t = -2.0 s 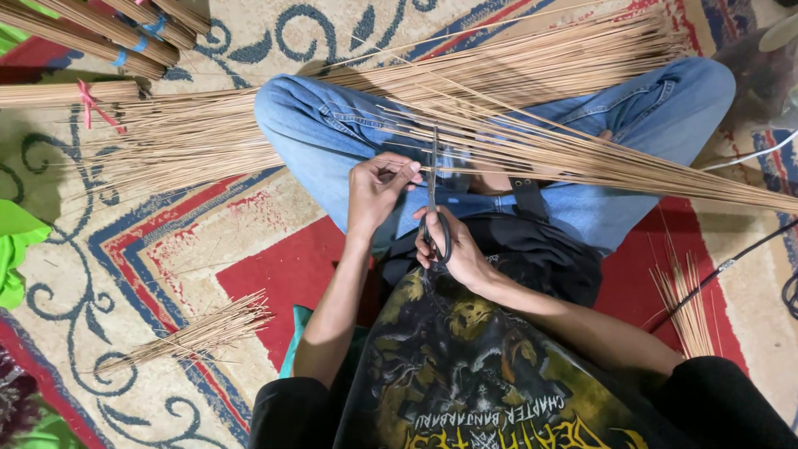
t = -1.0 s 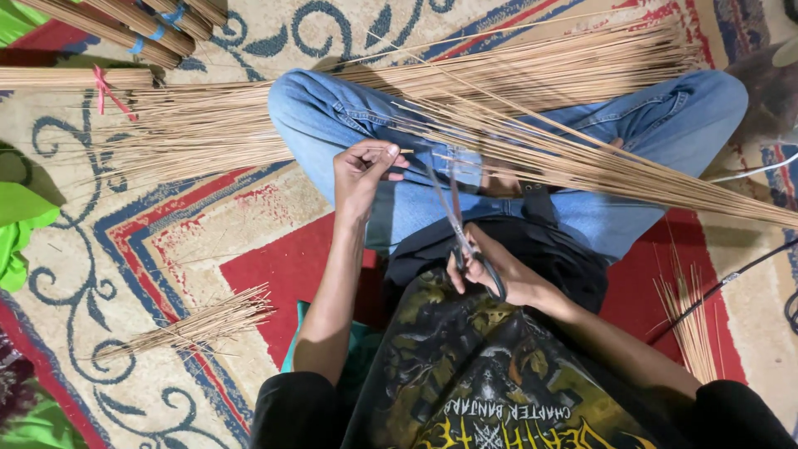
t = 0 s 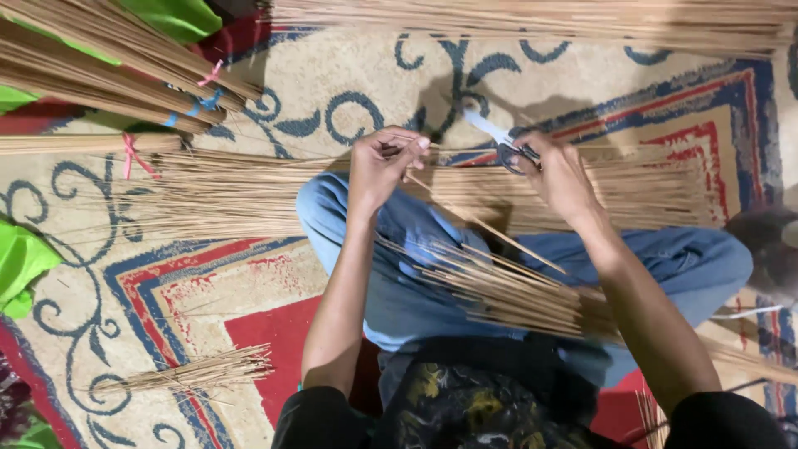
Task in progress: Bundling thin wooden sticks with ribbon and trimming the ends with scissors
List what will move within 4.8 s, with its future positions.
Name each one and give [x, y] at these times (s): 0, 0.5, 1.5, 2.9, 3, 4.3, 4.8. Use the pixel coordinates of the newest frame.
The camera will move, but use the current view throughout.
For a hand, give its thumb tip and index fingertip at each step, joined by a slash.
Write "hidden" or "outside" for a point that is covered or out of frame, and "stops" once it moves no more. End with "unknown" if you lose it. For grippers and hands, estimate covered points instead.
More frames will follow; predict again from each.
black-handled scissors: [501, 140] [475, 109] [475, 109] [584, 235] [572, 267] [460, 335] [455, 327]
short wooden stick offcut: [433, 146] [411, 119] hidden [353, 107] stops
left hand: [427, 142]/[425, 138] [396, 105]/[397, 107] [312, 125]/[315, 120] [405, 271]/[439, 264] [403, 282]/[443, 273] [452, 320]/[450, 329] [453, 319]/[450, 325]
right hand: [520, 160]/[515, 144] [418, 107]/[413, 103] [364, 128]/[378, 130] [614, 281]/[544, 260] [605, 315]/[529, 294] [473, 358]/[437, 370] [464, 351]/[435, 362]

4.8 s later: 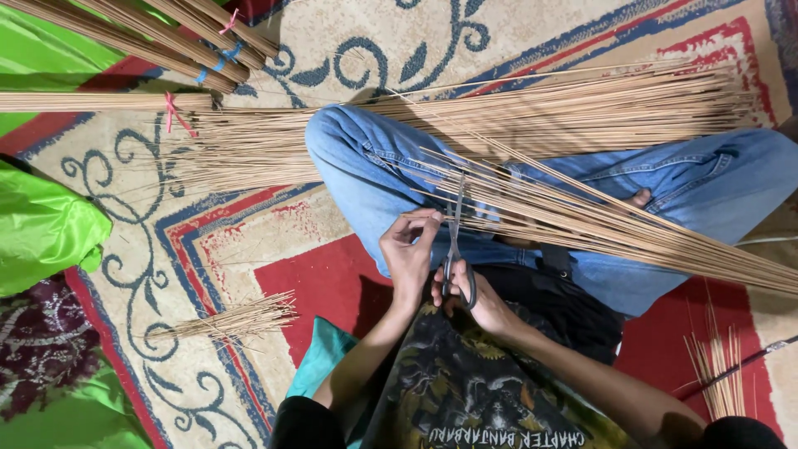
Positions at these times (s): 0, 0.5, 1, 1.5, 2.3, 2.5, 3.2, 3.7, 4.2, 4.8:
black-handled scissors: [454, 244] [454, 249] [436, 259] [432, 129] [372, 30] [355, 16] stops
short wooden stick offcut: hidden hidden [406, 195] [360, 135] [335, 46] [332, 46] [322, 43] [320, 39] stops
left hand: [440, 215]/[438, 222] [435, 210]/[432, 212] [393, 195]/[395, 201] [347, 138]/[348, 147] [344, 52]/[338, 50] [347, 53]/[341, 51] [326, 50]/[311, 33] [315, 50]/[319, 53] [314, 64]/[299, 61] [306, 61]/[302, 61]
right hand: [459, 260]/[434, 279] [448, 270]/[437, 286] [437, 286]/[418, 278] [424, 162]/[420, 172] [378, 39]/[384, 26] [360, 17]/[361, 16] [348, 57]/[340, 43] [354, 54]/[350, 46] [328, 34]/[327, 23] [331, 33]/[319, 30]

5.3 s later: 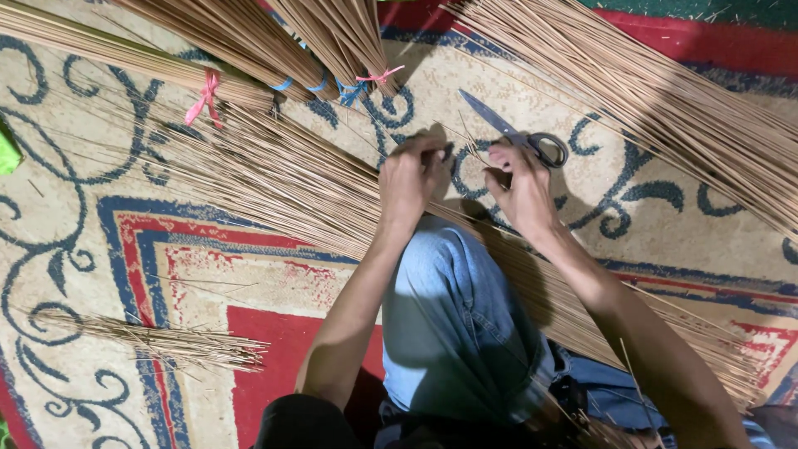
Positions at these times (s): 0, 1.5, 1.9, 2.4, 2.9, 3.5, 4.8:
short wooden stick offcut: [473, 146] [473, 146] [473, 146] [473, 146] [473, 146] [472, 157] [458, 169]
left hand: [440, 159]/[442, 151] [460, 173]/[463, 158] [458, 173]/[464, 160] [461, 168]/[460, 149] [464, 130]/[444, 122] [455, 141]/[450, 132] [449, 168]/[450, 164]
right hand: [493, 174]/[493, 153] [489, 180]/[487, 165] [501, 189]/[509, 174] [492, 161]/[484, 140] [464, 165]/[474, 150] [475, 170]/[477, 154] [475, 151]/[459, 145]

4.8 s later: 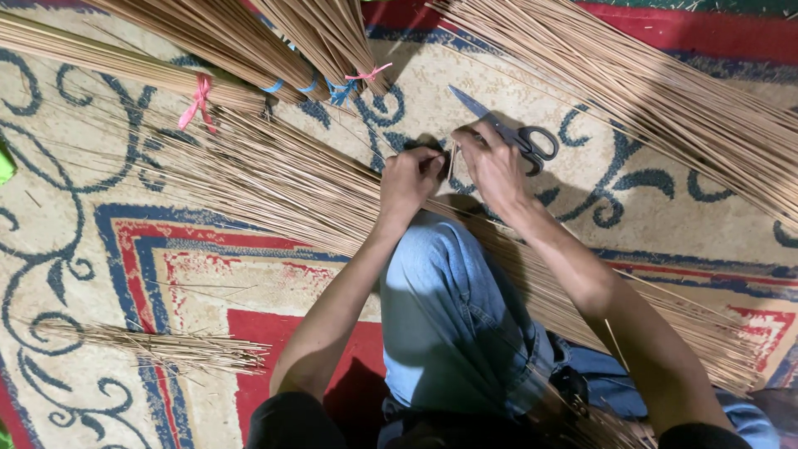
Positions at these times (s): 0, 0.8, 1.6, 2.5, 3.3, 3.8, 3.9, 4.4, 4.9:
loose bundle of long thin wooden sticks: [611, 430] [611, 430] outside outside outside outside outside outside [612, 448]
left hand: [443, 162]/[444, 158] [441, 171]/[451, 170] [489, 439]/[528, 367] [556, 411]/[565, 414] [495, 365]/[521, 369] [494, 363]/[523, 366] [495, 365]/[523, 365] [539, 415]/[536, 392] [547, 417]/[542, 404]
right hand: [467, 143]/[452, 137] [490, 189]/[483, 173] outside/[566, 421] outside [551, 414]/[549, 436] [551, 417]/[556, 445] [547, 412]/[555, 440] [548, 408]/[557, 442] [550, 412]/[541, 435]

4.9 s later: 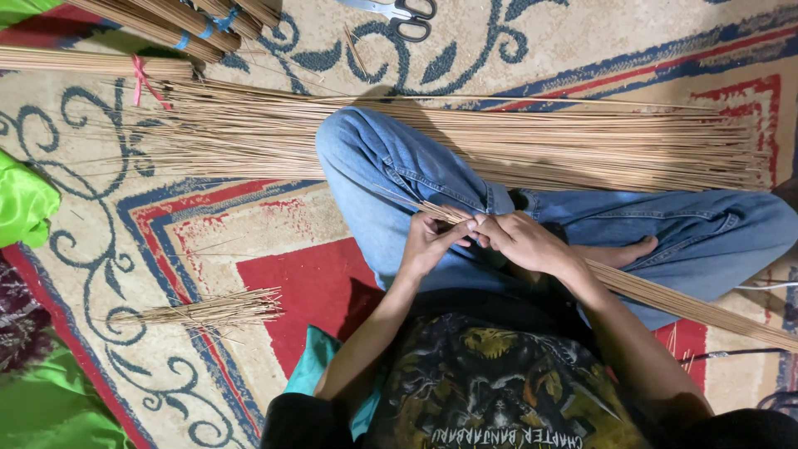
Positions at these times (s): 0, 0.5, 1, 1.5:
black-handled scissors: [389, 10] [389, 10] [389, 10] [405, 29]
loose bundle of long thin wooden sticks: [605, 274] [583, 279] stops
left hand: [479, 226]/[477, 220] [385, 160]/[428, 154] [371, 37]/[383, 36] [379, 45]/[392, 47]
right hand: [477, 218]/[485, 248] [483, 160]/[471, 192] [414, 37]/[401, 10] [425, 57]/[429, 37]

